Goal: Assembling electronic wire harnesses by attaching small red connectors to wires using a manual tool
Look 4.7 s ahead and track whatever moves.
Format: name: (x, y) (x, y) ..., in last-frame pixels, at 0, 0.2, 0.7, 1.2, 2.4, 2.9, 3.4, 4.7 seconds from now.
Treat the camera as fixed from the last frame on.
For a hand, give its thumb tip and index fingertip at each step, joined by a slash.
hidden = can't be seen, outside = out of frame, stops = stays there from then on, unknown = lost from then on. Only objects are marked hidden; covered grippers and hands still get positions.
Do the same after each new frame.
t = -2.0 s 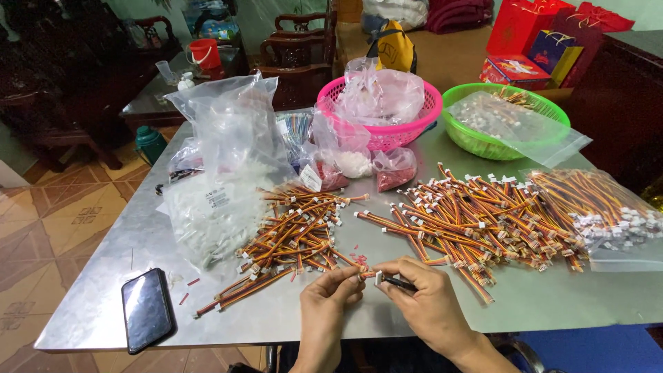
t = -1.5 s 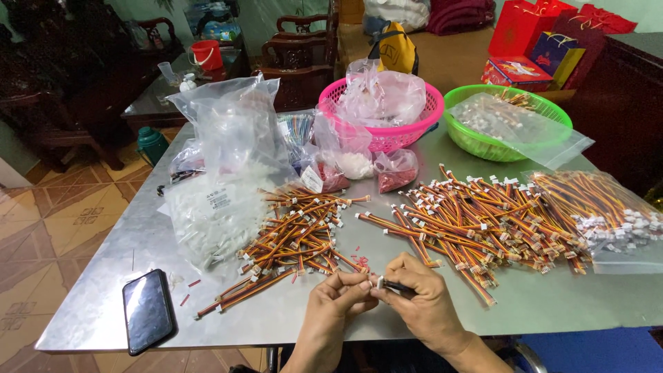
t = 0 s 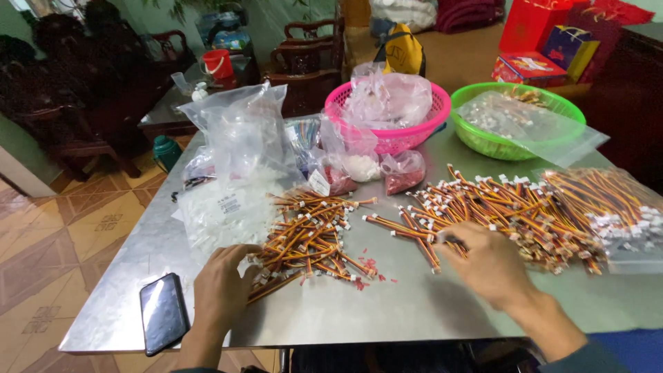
small black hand tool with white tip: (452, 239) (424, 273) (402, 281) (416, 278) (394, 288) (398, 269) (418, 257) (403, 294)
orange and red wire harness: hidden (275, 248) (274, 214) (330, 230) (409, 275) (407, 270) hidden hidden
orange and red wire harness: hidden hidden hidden hidden hidden hidden (312, 205) (409, 270)
left hand: (258, 269)/(263, 252) (258, 252)/(263, 248) (261, 201)/(263, 194) (312, 244)/(315, 235) (376, 285)/(377, 276) (367, 273)/(368, 268) (306, 217)/(306, 212) (367, 277)/(368, 267)
right hand: (438, 247)/(439, 241) (409, 283)/(411, 279) (408, 282)/(404, 280) (401, 279)/(397, 270) (388, 286)/(403, 298) (386, 277)/(399, 274) (414, 262)/(406, 257) (395, 283)/(392, 266)

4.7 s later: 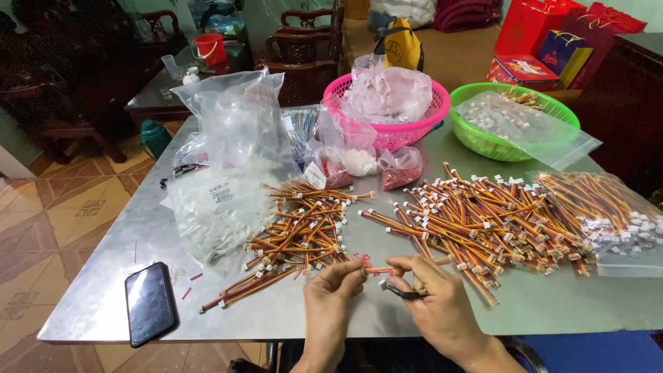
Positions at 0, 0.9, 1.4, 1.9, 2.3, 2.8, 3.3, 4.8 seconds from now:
small black hand tool with white tip: (399, 291) (391, 284) (398, 265) (426, 243) (377, 252) (402, 250) (386, 260) (385, 285)
orange and red wire harness: hidden hidden hidden (320, 223) (311, 217) (314, 197) (342, 236) (410, 270)
left hand: (361, 273)/(362, 263) (374, 283)/(370, 279) (369, 270)/(366, 265) (313, 227)/(317, 224) (288, 209)/(303, 208) (302, 190)/(311, 182) (308, 252)/(307, 246) (373, 282)/(371, 277)
right hand: (390, 280)/(388, 263) (383, 285)/(398, 294) (389, 272)/(402, 273) (414, 250)/(415, 242) (371, 259)/(363, 252) (388, 258)/(389, 248) (384, 261)/(384, 265) (381, 285)/(392, 295)

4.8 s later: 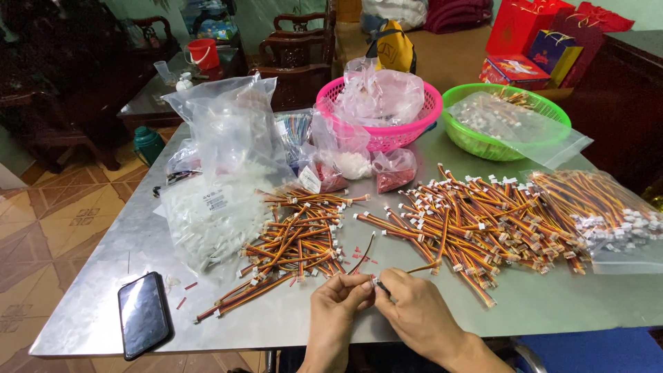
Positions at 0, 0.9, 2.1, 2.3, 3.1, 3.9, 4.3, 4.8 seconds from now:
small black hand tool with white tip: (383, 288) (412, 251) (388, 279) (383, 281) (380, 285) (407, 246) (364, 246) (379, 255)
orange and red wire harness: (363, 259) (366, 234) (396, 267) (395, 269) (398, 266) hidden hidden hidden
left hand: (371, 286)/(368, 280) (357, 232)/(371, 219) (355, 275)/(355, 267) (361, 278)/(362, 273) (368, 285)/(366, 281) (330, 233)/(324, 227) (293, 205)/(298, 200) (309, 241)/(316, 224)
right hand: (378, 288)/(390, 297) (404, 257)/(403, 252) (378, 280)/(371, 266) (368, 281)/(366, 277) (376, 286)/(387, 292) (404, 254)/(396, 248) (363, 252)/(355, 245) (379, 262)/(377, 258)

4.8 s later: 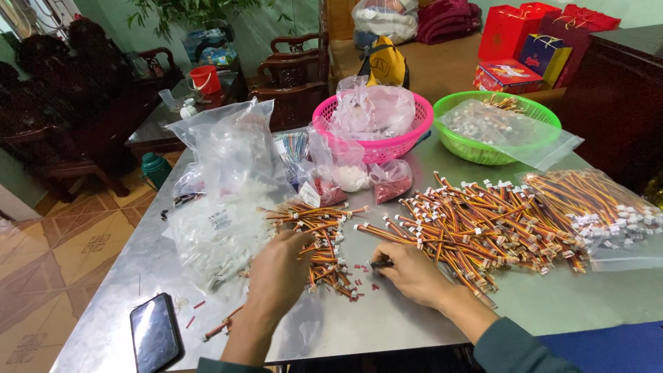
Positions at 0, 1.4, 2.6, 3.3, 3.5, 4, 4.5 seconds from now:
small black hand tool with white tip: (380, 264) (418, 239) (383, 288) (392, 283) (433, 247) (396, 260) (387, 249)
orange and red wire harness: (309, 249) (260, 230) (404, 285) (397, 287) (448, 246) hidden hidden
left hand: (310, 254)/(316, 237) (224, 240)/(232, 229) (363, 292)/(361, 286) (362, 293)/(361, 289) (330, 277)/(333, 262) (325, 272)/(341, 270) (310, 219)/(317, 209)
right hand: (380, 271)/(379, 268) (416, 246)/(407, 239) (368, 303)/(368, 290) (382, 295)/(390, 285) (425, 254)/(426, 249) (389, 266)/(385, 259) (395, 254)/(387, 253)

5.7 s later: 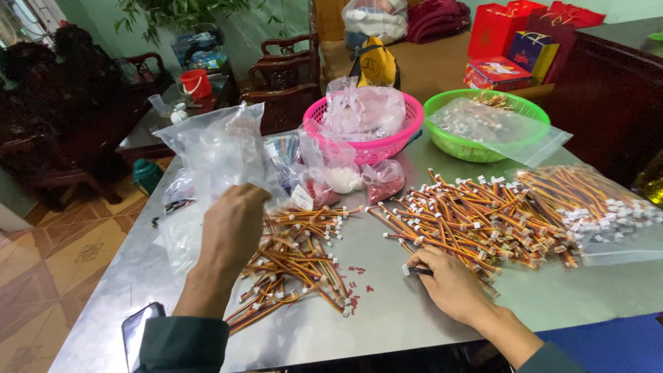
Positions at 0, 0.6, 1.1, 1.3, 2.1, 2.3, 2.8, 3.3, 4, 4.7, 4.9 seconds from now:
small black hand tool with white tip: (418, 270) (425, 267) (387, 290) (382, 292) (378, 291) (376, 297) (415, 268) (374, 263) (402, 265) (376, 298) (377, 297)
orange and red wire harness: (269, 223) (277, 221) (380, 278) (387, 279) (389, 284) (392, 276) (415, 276) hidden hidden hidden hidden
orange and red wire harness: hidden hidden hidden hidden hidden hidden hidden (306, 217) (256, 217) (396, 277) (397, 277)
left hand: (257, 200)/(271, 199) (248, 221)/(251, 210) (345, 286)/(344, 279) (351, 288)/(351, 281) (357, 293)/(355, 287) (364, 296)/(361, 290) (339, 265)/(340, 248) (294, 227)/(302, 216) (224, 227)/(220, 217) (354, 288)/(355, 281) (356, 291)/(359, 284)
right hand: (423, 274)/(411, 271) (422, 271)/(411, 259) (372, 287)/(366, 274) (374, 292)/(361, 279) (372, 292)/(387, 301) (373, 296)/(384, 302) (401, 279)/(418, 278) (367, 271)/(365, 267) (393, 270)/(387, 266) (372, 296)/(356, 283) (360, 293)/(359, 292)

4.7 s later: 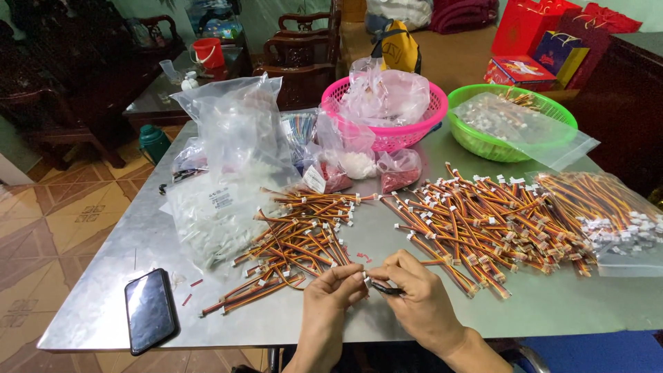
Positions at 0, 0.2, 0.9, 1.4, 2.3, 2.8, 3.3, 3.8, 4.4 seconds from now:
small black hand tool with white tip: (385, 288) (387, 287) (381, 284) (426, 238) (375, 264) (398, 278) (384, 286) (383, 281) (396, 258)
orange and red wire harness: (406, 269) (408, 269) (403, 266) (449, 239) hidden hidden hidden hidden hidden
orange and red wire harness: hidden hidden hidden hidden (288, 203) (372, 255) (408, 266) (405, 266) (409, 260)
left hand: (362, 276)/(362, 269) (364, 279)/(366, 272) (368, 283)/(366, 277) (320, 232)/(316, 223) (260, 200)/(264, 197) (332, 265)/(334, 255) (361, 278)/(361, 271) (365, 279)/(364, 275) (341, 260)/(352, 251)
right hand: (381, 285)/(366, 271) (370, 282)/(369, 281) (377, 285)/(387, 292) (425, 243)/(428, 222) (390, 263)/(374, 257) (388, 276)/(379, 266) (370, 283)/(365, 276) (377, 282)/(389, 290) (397, 264)/(400, 263)

